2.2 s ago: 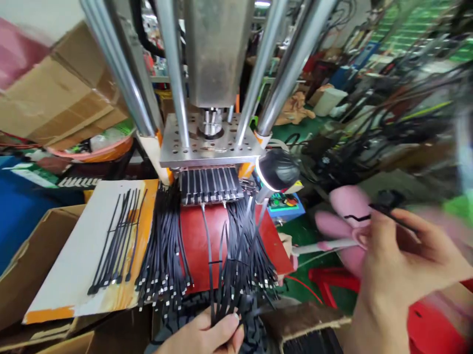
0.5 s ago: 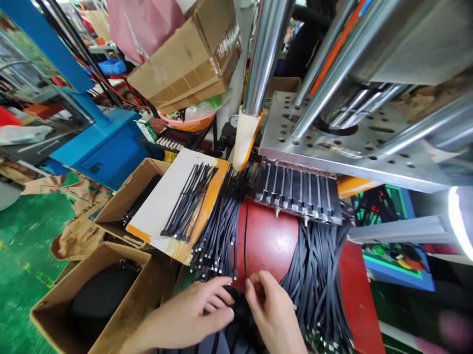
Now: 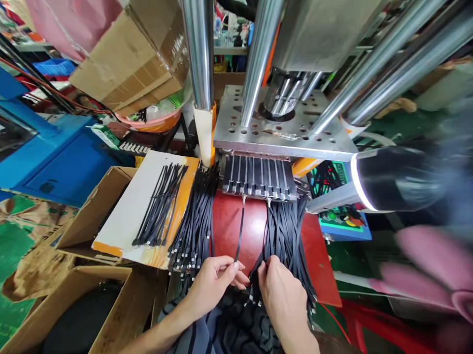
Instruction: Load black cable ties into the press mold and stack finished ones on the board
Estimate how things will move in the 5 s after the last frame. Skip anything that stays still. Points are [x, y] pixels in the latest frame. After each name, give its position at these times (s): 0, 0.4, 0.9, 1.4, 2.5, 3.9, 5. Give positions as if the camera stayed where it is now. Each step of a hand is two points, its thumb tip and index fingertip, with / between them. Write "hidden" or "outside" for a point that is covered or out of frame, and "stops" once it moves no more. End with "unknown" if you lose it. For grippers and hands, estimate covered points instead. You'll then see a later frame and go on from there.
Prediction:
flat black cable tie: [240, 241] [243, 255] [252, 248] [239, 253] hidden hidden hidden
flat black cable tie: [256, 267] [246, 265] [256, 255] [254, 260] [240, 175] hidden hidden
left hand: [242, 260]/[246, 272] [243, 255]/[253, 265] [243, 276]/[247, 276] [254, 235]/[259, 238] unknown
right hand: [266, 262]/[268, 272] [247, 301]/[255, 318] [247, 254]/[247, 272] [255, 258]/[244, 249] [238, 171]/[243, 182] [246, 162]/[241, 157] [283, 250]/[284, 258]

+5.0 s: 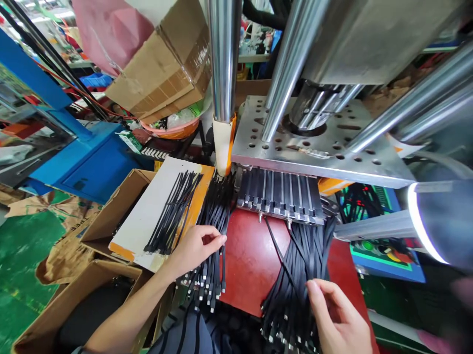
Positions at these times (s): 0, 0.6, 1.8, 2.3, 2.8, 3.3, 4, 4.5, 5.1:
flat black cable tie: [224, 261] [260, 277] [256, 290] [260, 192] [261, 190] hidden hidden hidden hidden
flat black cable tie: hidden [268, 275] [260, 292] [282, 224] [270, 191] [276, 190] hidden hidden hidden
flat black cable tie: [276, 246] [276, 246] [276, 246] hidden hidden hidden hidden [272, 246] [272, 257]
left hand: [227, 238]/[222, 251] [255, 323]/[251, 338] [278, 273]/[278, 274] [265, 175]/[265, 175] [257, 211]/[267, 204] [270, 224]/[273, 204] [274, 173]/[271, 171] [223, 232]/[216, 235] [229, 229]/[217, 238]
right hand: [305, 284]/[305, 292] [263, 295]/[261, 314] [257, 284]/[252, 289] [278, 224]/[289, 241] [268, 185]/[271, 193] [276, 187]/[276, 183] [283, 162]/[274, 154] [284, 265]/[286, 269] [284, 282]/[283, 291]

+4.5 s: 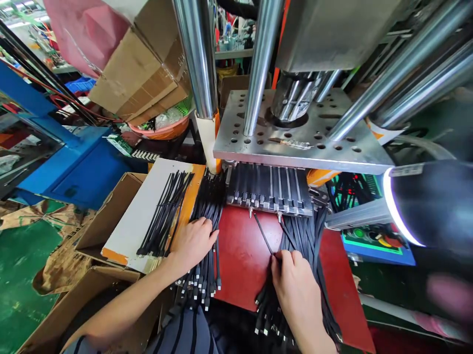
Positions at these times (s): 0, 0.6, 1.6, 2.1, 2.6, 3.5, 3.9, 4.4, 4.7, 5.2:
flat black cable tie: [217, 258] [217, 251] [257, 290] [244, 291] [251, 272] [273, 191] hidden hidden hidden hidden
flat black cable tie: [266, 241] [265, 252] [266, 287] [267, 290] [259, 271] [281, 190] [285, 191] [281, 195] [281, 197] hidden
left hand: [215, 230]/[208, 234] [219, 227]/[207, 236] [247, 333]/[235, 332] [268, 269]/[275, 275] [273, 240]/[273, 247] [265, 215]/[275, 204] [281, 225]/[281, 202] [282, 219]/[280, 191] [281, 218]/[280, 192] [282, 192]/[281, 174]
right hand: [276, 259]/[279, 263] [273, 276]/[272, 285] [259, 283]/[252, 290] [263, 289]/[252, 276] [248, 276]/[252, 293] [274, 174]/[278, 181] [276, 171]/[282, 180] [288, 208]/[279, 197] [285, 204]/[281, 196] [288, 183]/[280, 168]

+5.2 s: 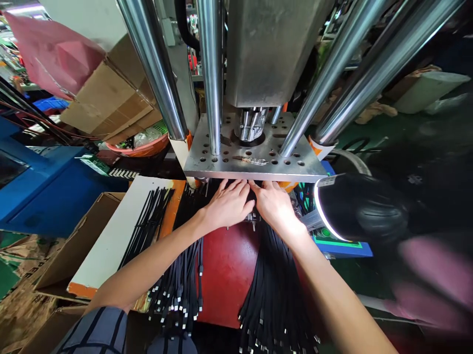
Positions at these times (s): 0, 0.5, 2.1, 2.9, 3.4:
flat black cable tie: hidden hidden [239, 288] [224, 298] [218, 304]
flat black cable tie: hidden hidden [245, 284] [251, 299] [232, 308]
left hand: [252, 202]/[251, 185] [250, 181]/[251, 180] [238, 344]/outside [244, 279]/[252, 279] [249, 282]/[248, 280]
right hand: [258, 193]/[251, 180] [261, 179]/[253, 165] [234, 348]/[231, 325] [243, 302]/[234, 295] [232, 286]/[230, 300]

